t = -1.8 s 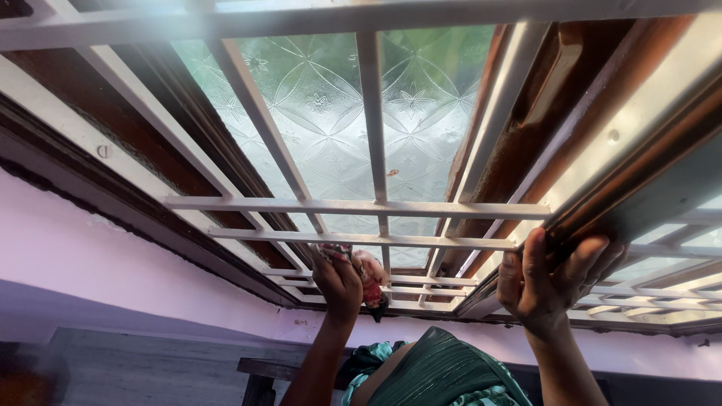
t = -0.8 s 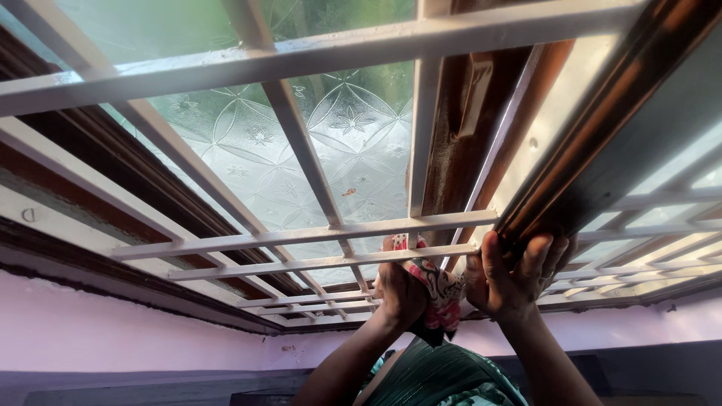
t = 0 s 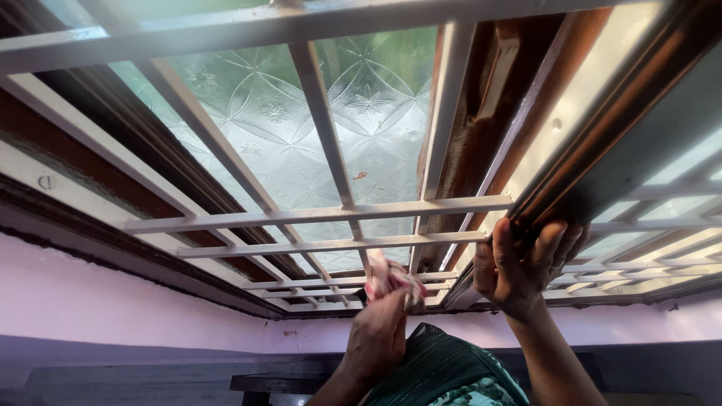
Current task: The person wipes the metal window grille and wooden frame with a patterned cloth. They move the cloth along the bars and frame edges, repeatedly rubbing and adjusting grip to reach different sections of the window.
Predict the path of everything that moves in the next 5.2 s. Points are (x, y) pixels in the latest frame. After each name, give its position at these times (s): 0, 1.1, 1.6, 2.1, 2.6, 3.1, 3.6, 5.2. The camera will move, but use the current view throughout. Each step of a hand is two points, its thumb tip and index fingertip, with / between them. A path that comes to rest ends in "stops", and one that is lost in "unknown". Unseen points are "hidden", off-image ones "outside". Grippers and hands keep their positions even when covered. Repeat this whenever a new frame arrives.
red and cream patterned cloth: (391, 282) (394, 307) (434, 296) (365, 343) (268, 313) (356, 307) (444, 377) (643, 179)
left hand: (406, 310)/(406, 303) (386, 310)/(380, 278) (437, 303)/(431, 269) (338, 336)/(330, 307) (303, 301)/(277, 293) (392, 316)/(372, 297) (436, 357)/(426, 324) unknown
right hand: (486, 248)/(497, 221) (492, 252)/(511, 221) (481, 247)/(499, 221) (482, 245)/(490, 213) (471, 241)/(474, 210) (468, 245)/(472, 210) (443, 331)/(437, 299) (511, 231)/(573, 179)

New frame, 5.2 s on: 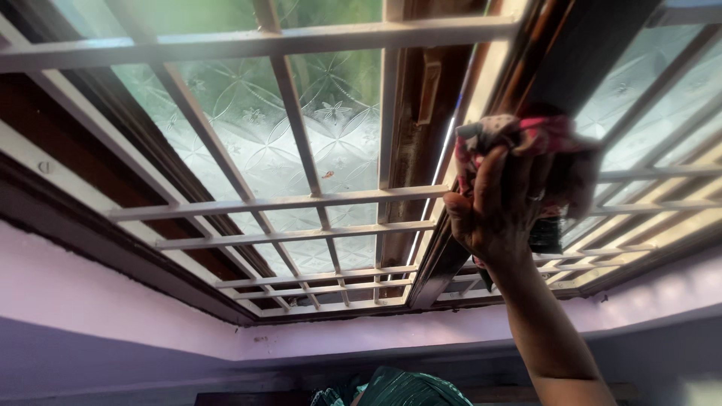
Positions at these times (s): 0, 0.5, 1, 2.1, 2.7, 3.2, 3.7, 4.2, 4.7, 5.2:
red and cream patterned cloth: (541, 152) (514, 172) (482, 216) (612, 59) (545, 142) (500, 170) (549, 77) (487, 202) (493, 235) (618, 183)
right hand: (452, 203)/(494, 155) (438, 219)/(475, 170) (434, 239)/(438, 217) (486, 102)/(550, 42) (449, 175)/(510, 130) (425, 205)/(463, 163) (433, 144)/(491, 87) (414, 232)/(431, 200) (440, 261)/(446, 238) (549, 207)/(587, 171)

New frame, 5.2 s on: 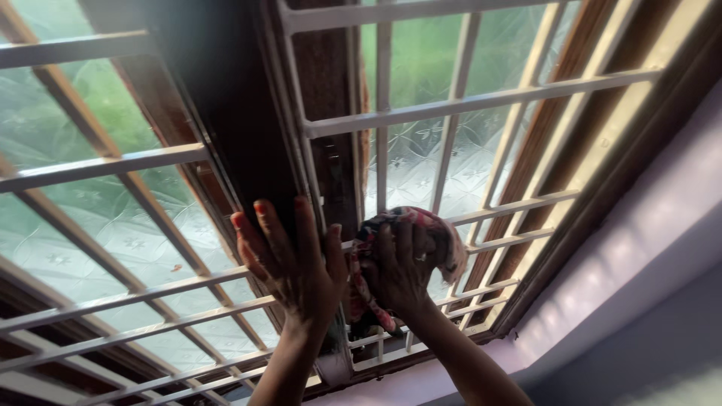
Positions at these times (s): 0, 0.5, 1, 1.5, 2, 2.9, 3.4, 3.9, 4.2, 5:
red and cream patterned cloth: (412, 235) (505, 220) (493, 213) (550, 206) (625, 100) (654, 115) (524, 295) (605, 174) (674, 110) (530, 246)
left hand: (336, 227)/(298, 198) (323, 228)/(280, 200) (315, 216)/(272, 191) (309, 223)/(275, 190) (301, 227)/(259, 211) (295, 225)/(254, 215) (291, 232)/(258, 228) (294, 232)/(257, 229) (295, 232)/(257, 226) (302, 230)/(250, 217)
right hand: (366, 261)/(387, 227) (487, 221)/(531, 192) (499, 201)/(534, 174) (560, 189)/(584, 162) (693, 68)/(721, 6) (596, 148)/(623, 102) (493, 304)/(509, 281) (552, 201)/(577, 173) (597, 136)/(628, 97) (489, 273)/(501, 241)

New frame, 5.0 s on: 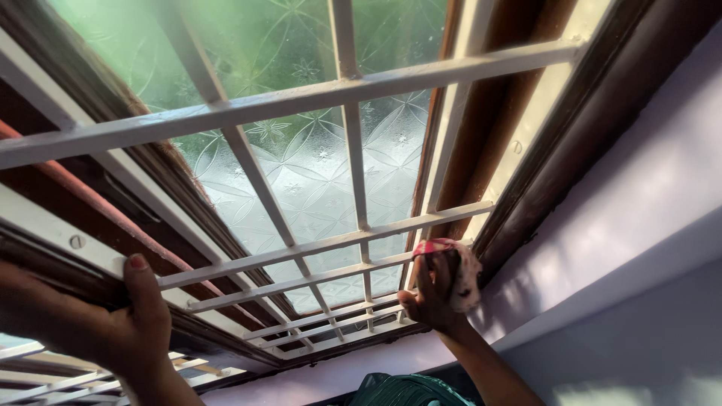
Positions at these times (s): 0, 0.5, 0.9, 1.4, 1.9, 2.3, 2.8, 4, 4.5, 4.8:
red and cream patterned cloth: (451, 265) (398, 294) (262, 323) (363, 294) (450, 263) (430, 277) (334, 283) (545, 242) (499, 232) (537, 163)
left hand: (138, 271)/(12, 280) (135, 278)/outside (137, 276)/outside (135, 275)/outside (132, 267)/outside (132, 270)/outside (128, 270)/outside (133, 267)/outside (123, 268)/(2, 268) (124, 269)/(10, 275)
right hand: (403, 296)/(419, 258) (346, 304)/(333, 294) (222, 361)/(188, 337) (321, 301)/(312, 292) (461, 261)/(454, 247) (458, 220)/(450, 207) (333, 254)/(340, 240) (575, 265)/(581, 218) (457, 254)/(497, 225) (478, 205)/(522, 159)

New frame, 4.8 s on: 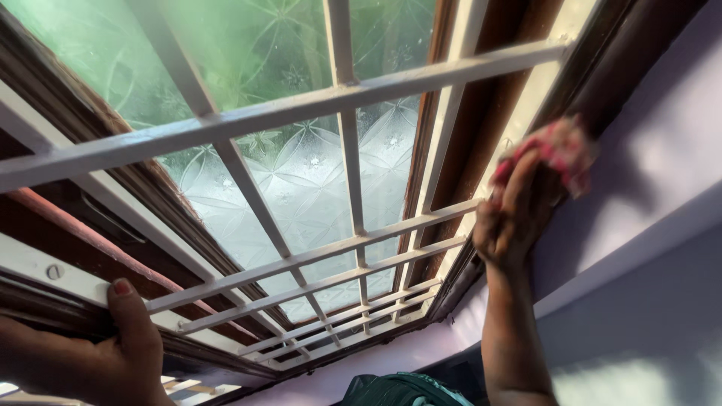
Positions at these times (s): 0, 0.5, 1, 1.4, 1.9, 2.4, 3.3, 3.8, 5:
red and cream patterned cloth: (551, 156) (528, 235) (431, 318) (330, 344) outside outside outside (193, 356) (241, 387)
left hand: (123, 295)/outside (136, 296)/(45, 310) (151, 301)/(19, 315) outside/(266, 389) outside outside (100, 273)/(24, 234) (235, 343)/(209, 329) (277, 380)/(265, 368)
right hand: (491, 202)/(533, 152) (478, 261)/(518, 232) (402, 338)/(426, 310) (341, 382)/(351, 352) (326, 364)/(318, 355) outside/(244, 393) (218, 326)/(220, 286) (213, 327)/(211, 288) (219, 322)/(215, 283)

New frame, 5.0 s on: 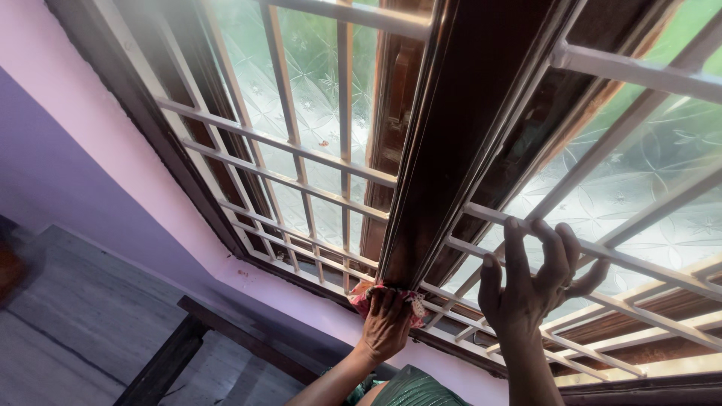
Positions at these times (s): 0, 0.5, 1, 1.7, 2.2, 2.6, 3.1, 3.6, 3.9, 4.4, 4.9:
red and cream patterned cloth: (384, 298) (419, 192) (381, 253) (360, 316) (362, 319) (368, 314) (395, 253) (420, 190) (435, 232) (425, 235) (453, 218)
left hand: (410, 317)/(410, 302) (467, 220)/(483, 189) (431, 265)/(426, 257) (378, 340)/(394, 319) (383, 325)/(380, 319) (385, 319)/(379, 315) (437, 273)/(430, 248) (459, 208)/(481, 187) (443, 270)/(449, 242) (404, 232)/(402, 220) (378, 225)/(389, 191)
right hand: (491, 252)/(508, 222) (491, 246)/(509, 219) (491, 249)/(508, 221) (486, 248)/(501, 218) (484, 250)/(501, 219) (486, 250)/(501, 220) (489, 253)/(508, 222) (490, 255)/(507, 227) (488, 282)/(512, 259) (456, 258)/(463, 248) (390, 247)/(432, 226)

